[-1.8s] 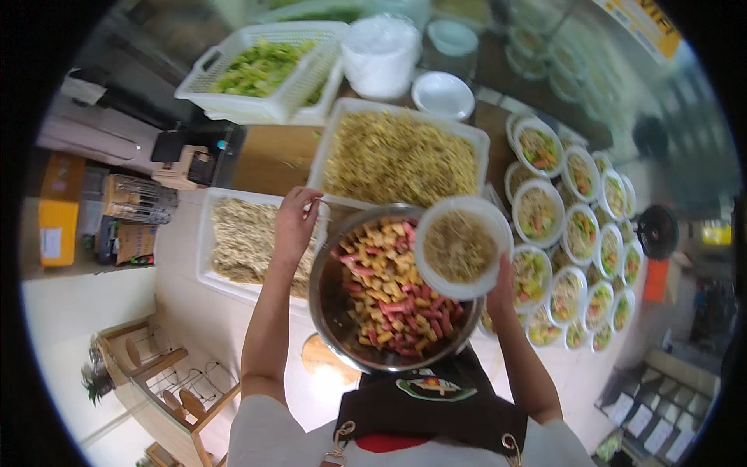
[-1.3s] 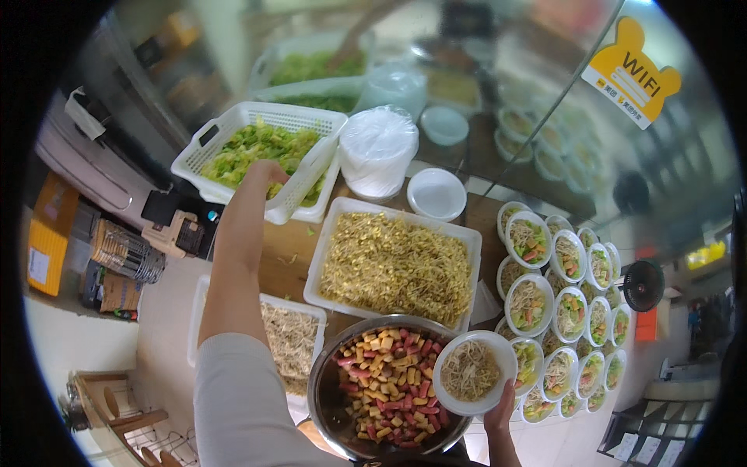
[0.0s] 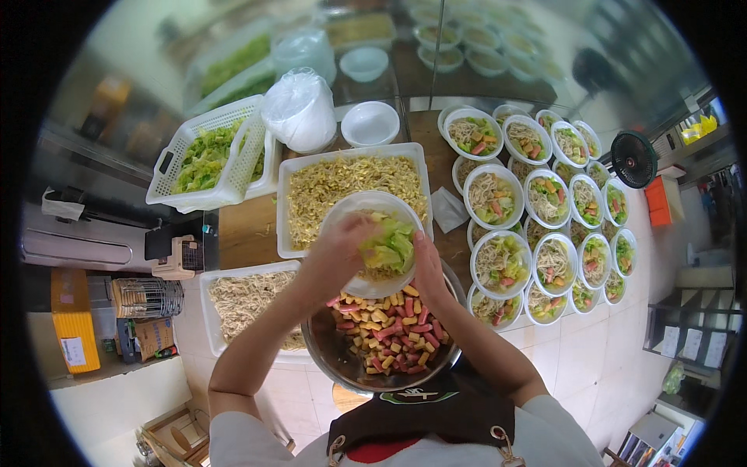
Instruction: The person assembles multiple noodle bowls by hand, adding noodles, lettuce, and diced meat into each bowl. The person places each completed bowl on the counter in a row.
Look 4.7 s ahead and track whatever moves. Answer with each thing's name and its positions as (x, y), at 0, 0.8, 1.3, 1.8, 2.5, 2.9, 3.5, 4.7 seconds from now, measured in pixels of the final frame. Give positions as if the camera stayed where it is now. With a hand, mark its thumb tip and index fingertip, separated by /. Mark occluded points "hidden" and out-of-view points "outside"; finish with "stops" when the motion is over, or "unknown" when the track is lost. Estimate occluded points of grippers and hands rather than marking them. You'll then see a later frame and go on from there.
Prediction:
white disposable bowl: (373, 244) (405, 245) (378, 241) (425, 265) (550, 279) (542, 280) (531, 280) (532, 284)
handful of lettuce: (389, 245) (422, 253) (392, 250) hidden hidden hidden hidden hidden
handful of lettuce: hidden hidden (256, 180) (442, 262) (549, 280) (542, 281) (534, 280) (532, 287)
handful of diced meat: hidden hidden hidden hidden hidden hidden (381, 287) (393, 275)
left hand: (371, 261)/(387, 235) (245, 167)/(247, 166) (264, 186)/(270, 165) (440, 296)/(448, 281) (405, 304)/(399, 289) (378, 294)/(372, 283) (391, 301)/(385, 283) (402, 291)/(395, 276)
right hand: (420, 233)/(401, 227) (453, 246)/(436, 242) (426, 235)/(408, 233) (471, 257)/(450, 251) (579, 278)/(562, 270) (577, 279)/(559, 270) (566, 275)/(548, 268) (566, 281)/(548, 273)

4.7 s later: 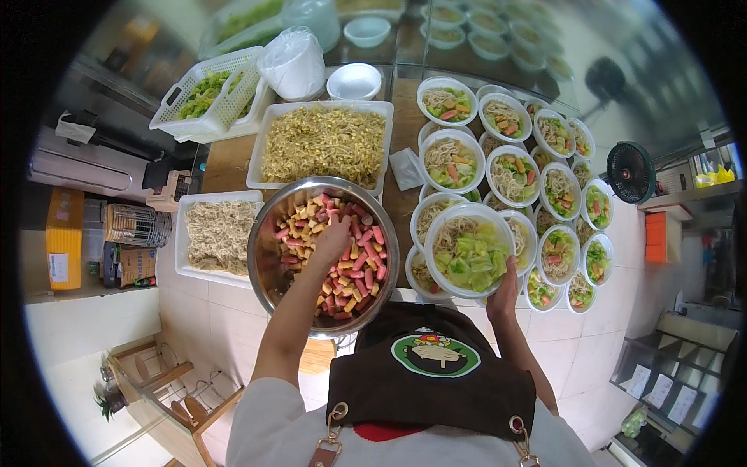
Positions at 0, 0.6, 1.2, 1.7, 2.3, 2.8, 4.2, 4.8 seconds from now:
white disposable bowl: (469, 250) (460, 251) (544, 239) (592, 150) (578, 152) (591, 151) stops
handful of lettuce: (476, 258) (470, 266) (542, 252) (590, 155) (575, 155) hidden hidden hidden
handful of diced meat: (340, 219) (482, 246) (558, 243) (600, 154) (586, 157) (597, 156) stops
left hand: (348, 238)/(345, 223) (475, 256)/(485, 235) (542, 265)/(556, 248) (371, 306)/(373, 290) (325, 326)/(325, 314) (309, 292)/(306, 288) (321, 234)/(318, 225) outside
right hand: (514, 259)/(498, 249) (506, 259)/(500, 250) (577, 257)/(559, 239) (606, 159)/(600, 160) (598, 169)/(598, 176) (602, 197)/(598, 191) (455, 306)/(447, 303) (472, 313)/(464, 312)

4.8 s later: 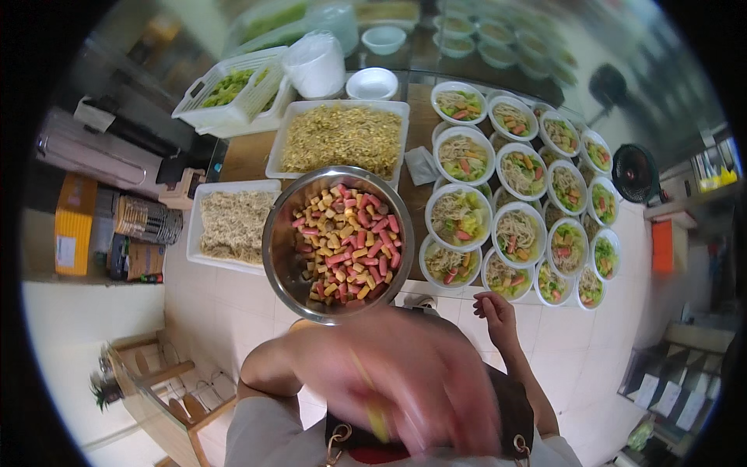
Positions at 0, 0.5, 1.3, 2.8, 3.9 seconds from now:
left hand: (400, 428)/(396, 419) (381, 271)/(389, 254) (357, 289)/(364, 276) (338, 279)/(340, 264) (333, 272)/(328, 258)
right hand: (486, 301)/(477, 300) (458, 302)/(452, 301) (452, 303)/(448, 300) (474, 316)/(470, 313) (477, 351)/(473, 351)

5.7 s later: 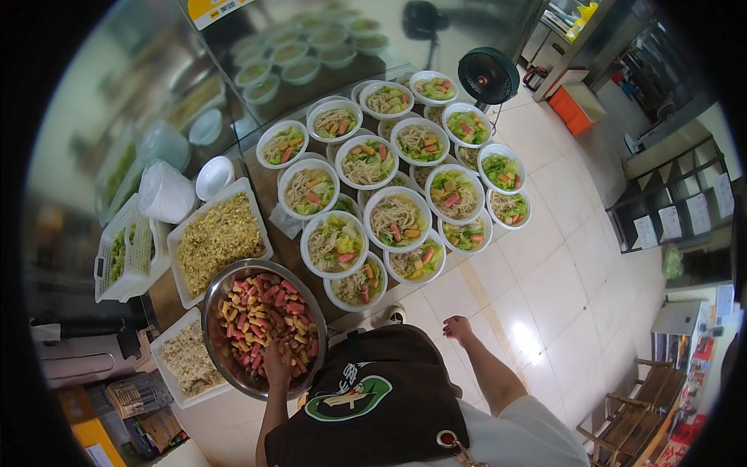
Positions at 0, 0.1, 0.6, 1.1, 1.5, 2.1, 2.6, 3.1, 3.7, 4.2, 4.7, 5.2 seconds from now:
white disposable bowl: (215, 177) (215, 177) (215, 177) (215, 177) (215, 177) (215, 177) (216, 180) (208, 163) (263, 266) (226, 283) (272, 301) (283, 290)
handful of bean sprouts: hidden hidden hidden hidden hidden hidden hidden hidden (201, 256) (191, 277) (292, 302) (303, 293)
left hand: (289, 353)/(280, 341) (298, 361)/(289, 342) (281, 344)/(278, 344) (275, 346)/(268, 342) (286, 353)/(261, 335) (283, 357)/(267, 336) (288, 359)/(275, 341) (274, 357)/(262, 336) (212, 263)/(202, 252) (191, 276)/(191, 260) (221, 255)/(216, 250) (200, 248)/(200, 242)
right hand: (447, 321)/(443, 324) (445, 324)/(440, 327) (454, 320)/(449, 322) (448, 315)/(444, 317) (385, 302)/(380, 303) (243, 188)/(246, 184) (244, 162)/(247, 157) (237, 146)/(242, 144) (306, 275)/(303, 259) (260, 283)/(256, 263) (308, 306)/(306, 287) (322, 299)/(319, 279)

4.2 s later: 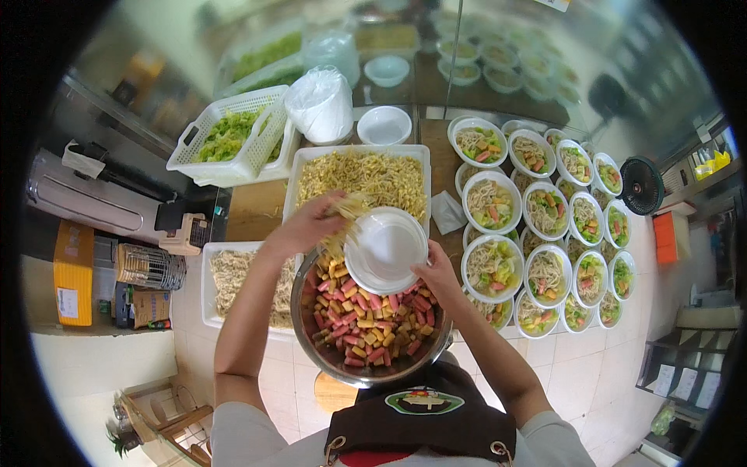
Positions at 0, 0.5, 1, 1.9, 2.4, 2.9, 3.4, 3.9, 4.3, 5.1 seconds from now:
white disposable bowl: (385, 250) (426, 294) (447, 292) (473, 307) (438, 302) (415, 316) (396, 314) (354, 314) (371, 322) (323, 267)
handful of bean sprouts: (343, 219) (431, 300) (450, 298) (478, 311) (452, 305) (429, 317) (409, 316) (366, 314) (383, 325) hidden
handful of pale noodles: hidden hidden hidden hidden hidden (234, 286) (262, 289) (314, 305) (371, 313) (336, 271)
left hand: (347, 220)/(350, 201) (369, 210)/(365, 201) (358, 192)/(361, 185) (290, 298)/(286, 297) (274, 308)/(272, 301) (237, 285)/(236, 279) (265, 291)/(262, 285) (310, 320)/(314, 295) (358, 332)/(364, 321) (226, 154)/(220, 137)
right hand: (415, 268)/(415, 244) (449, 314)/(450, 293) (467, 315)/(468, 293) (502, 323)/(499, 306) (480, 317)/(477, 297) (457, 326)/(452, 306) (435, 326)/(431, 306) (389, 322)/(382, 295) (405, 330)/(397, 307) (362, 296)/(365, 272)

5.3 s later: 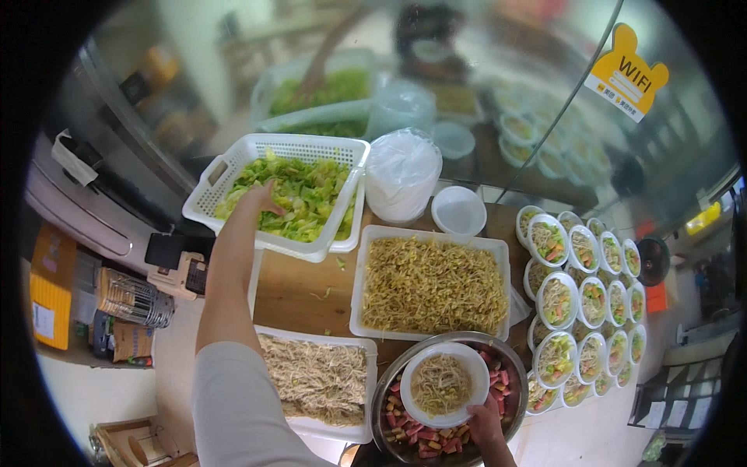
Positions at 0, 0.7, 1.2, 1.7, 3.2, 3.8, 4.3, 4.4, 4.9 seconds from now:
white disposable bowl: (445, 384) (418, 358) (442, 368) (520, 399) (548, 405) (545, 411) (544, 416) (545, 416) (542, 409)
handful of pale noodles: (441, 382) (415, 356) hidden hidden (535, 403) (532, 409) (531, 413) (532, 413) hidden
handful of lettuce: hidden (268, 167) (467, 371) (548, 409) stops
handful of diced meat: hidden hidden hidden hidden hidden (435, 390) (454, 371) (480, 374) (559, 414)
left hand: (281, 216)/(269, 177) (275, 178)/(275, 158) (466, 388)/(478, 352) (538, 412)/(548, 397) (454, 388)/(456, 377) (442, 390)/(446, 386) (463, 383)/(463, 373) (478, 383)/(477, 374) (557, 421)/(556, 410)
right hand: (469, 409)/(470, 383) (445, 385)/(445, 358) (468, 391)/(468, 365) (537, 418)/(536, 393) (561, 428)/(559, 411) (559, 433)/(555, 417) (558, 436)/(556, 419) (558, 437)/(556, 420) (552, 429)/(553, 413)

